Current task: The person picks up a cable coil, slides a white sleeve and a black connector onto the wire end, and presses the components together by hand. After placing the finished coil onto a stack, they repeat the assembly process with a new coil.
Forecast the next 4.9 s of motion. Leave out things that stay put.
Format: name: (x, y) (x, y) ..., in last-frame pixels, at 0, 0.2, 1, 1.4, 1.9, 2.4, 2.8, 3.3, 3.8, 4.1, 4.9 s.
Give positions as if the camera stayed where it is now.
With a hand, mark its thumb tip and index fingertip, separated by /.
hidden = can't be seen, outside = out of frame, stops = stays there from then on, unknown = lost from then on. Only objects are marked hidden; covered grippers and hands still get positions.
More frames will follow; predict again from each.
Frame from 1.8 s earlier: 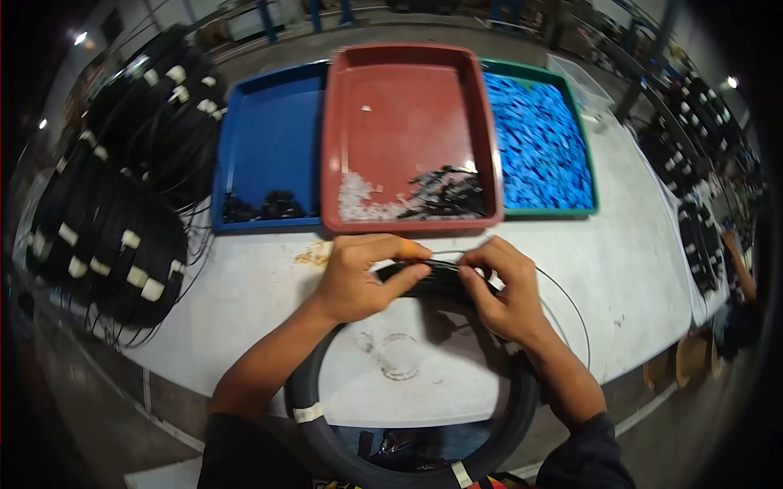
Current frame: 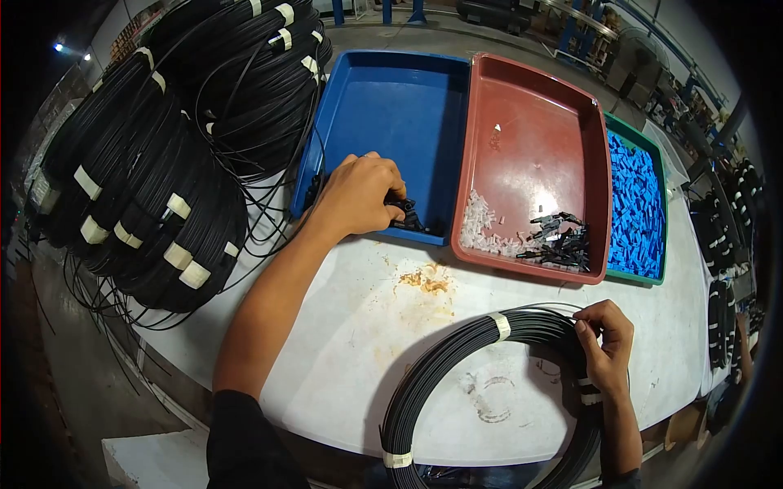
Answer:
black cable coil with tape bands: (492, 403) (493, 403) (507, 420) (538, 432) (540, 423) (540, 424) (539, 425) (545, 423) (545, 423) (546, 423) (544, 412)
small black connector cap: hidden (401, 205) (514, 194) (588, 278) (573, 305) (575, 313) (575, 319) hidden hidden hidden hidden
left hand: (396, 209)/(395, 199) (394, 210)/(394, 201) (511, 189)/(509, 179) (580, 283)/(582, 271) (562, 312)/(569, 299) (564, 322)/(569, 312) (564, 326)/(570, 316) (575, 334)/(579, 323) (568, 330)/(570, 328) (564, 337)/(564, 337) (558, 259)/(565, 245)
right hand: (579, 323)/(579, 322) (579, 323)/(579, 322) (585, 309)/(583, 313) (607, 305)/(606, 302) (597, 319)/(598, 316) (595, 324)/(595, 320) (591, 326)/(594, 321) (586, 333)/(590, 317) (575, 339)/(581, 322) (573, 348)/(577, 333) (568, 350)/(571, 339)

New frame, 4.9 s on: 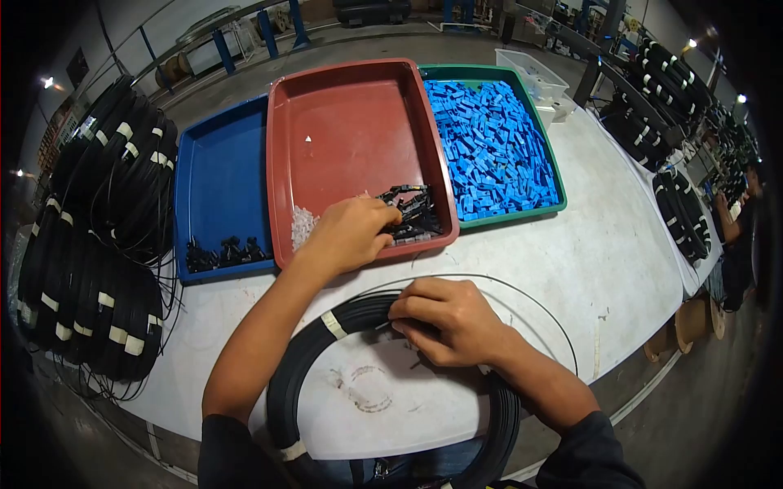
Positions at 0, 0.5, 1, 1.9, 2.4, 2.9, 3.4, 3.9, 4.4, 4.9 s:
black cable coil with tape bands: (393, 396) (380, 377) (388, 406) (387, 415) stops
black connector body: hidden (397, 213) (349, 246) (366, 297) (382, 305) (388, 306) (386, 316) (380, 308) (385, 314) (387, 315)
left hand: (388, 236)/(393, 219) (396, 227)/(403, 208) (364, 264)/(369, 236) (372, 311)/(363, 289) (374, 317)/(372, 294) (381, 319)/(378, 299) (383, 328)/(381, 313) (371, 317)/(367, 308) (378, 323)/(373, 310) (382, 328)/(377, 309)
right hand: (405, 327)/(396, 316) (402, 328)/(394, 315) (405, 327)/(392, 315) (416, 303)/(404, 293) (407, 311)/(402, 301) (405, 315)/(411, 309) (404, 320)/(407, 313) (407, 314)/(401, 299) (404, 321)/(398, 304) (408, 324)/(399, 311)

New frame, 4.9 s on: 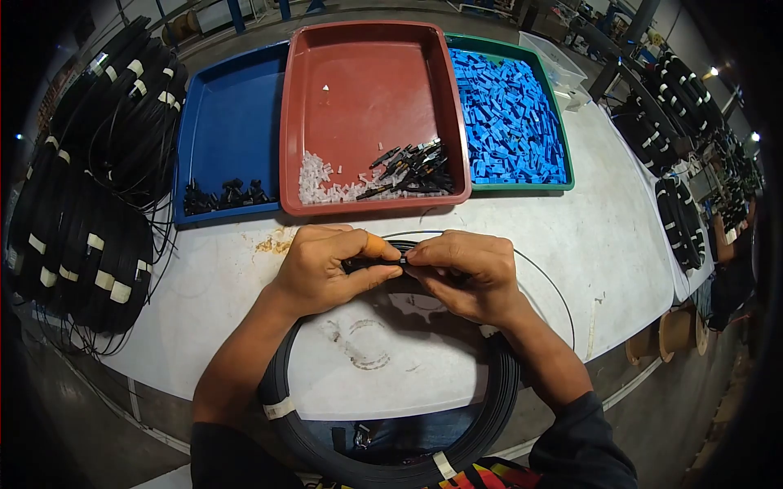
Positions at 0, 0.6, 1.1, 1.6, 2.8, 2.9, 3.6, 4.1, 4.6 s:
left hand: (393, 275)/(389, 254) (390, 268)/(386, 264) (394, 273)/(394, 267) (397, 273)/(391, 272) (398, 269)/(392, 256) (399, 272)/(393, 262) (396, 277)/(394, 270) (397, 280)/(388, 278) (395, 274)/(396, 265)

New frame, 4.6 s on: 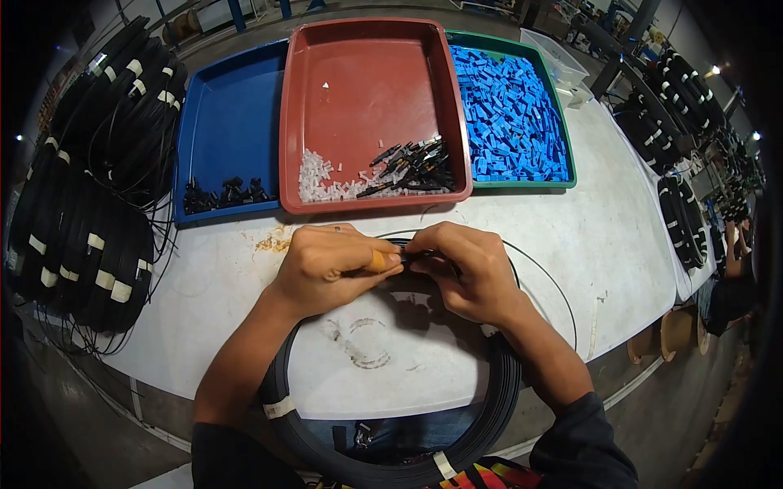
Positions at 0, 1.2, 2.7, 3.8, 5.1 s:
black cable coil with tape bands: (390, 367) (392, 365) (367, 322) (370, 317) (385, 355)
black connector body: (404, 258) (389, 246) (398, 261) (401, 257) (399, 240)
small white sleeve: hidden hidden hidden (340, 184) (379, 242)
left hand: (395, 273)/(396, 263) (379, 257)/(378, 210) (316, 164)/(330, 161) (326, 183)/(333, 180) (367, 245)/(370, 235)
right hand: (420, 268)/(416, 252) (433, 261)/(403, 242) (433, 267)/(408, 243) (435, 264)/(413, 240) (425, 248)/(419, 231)

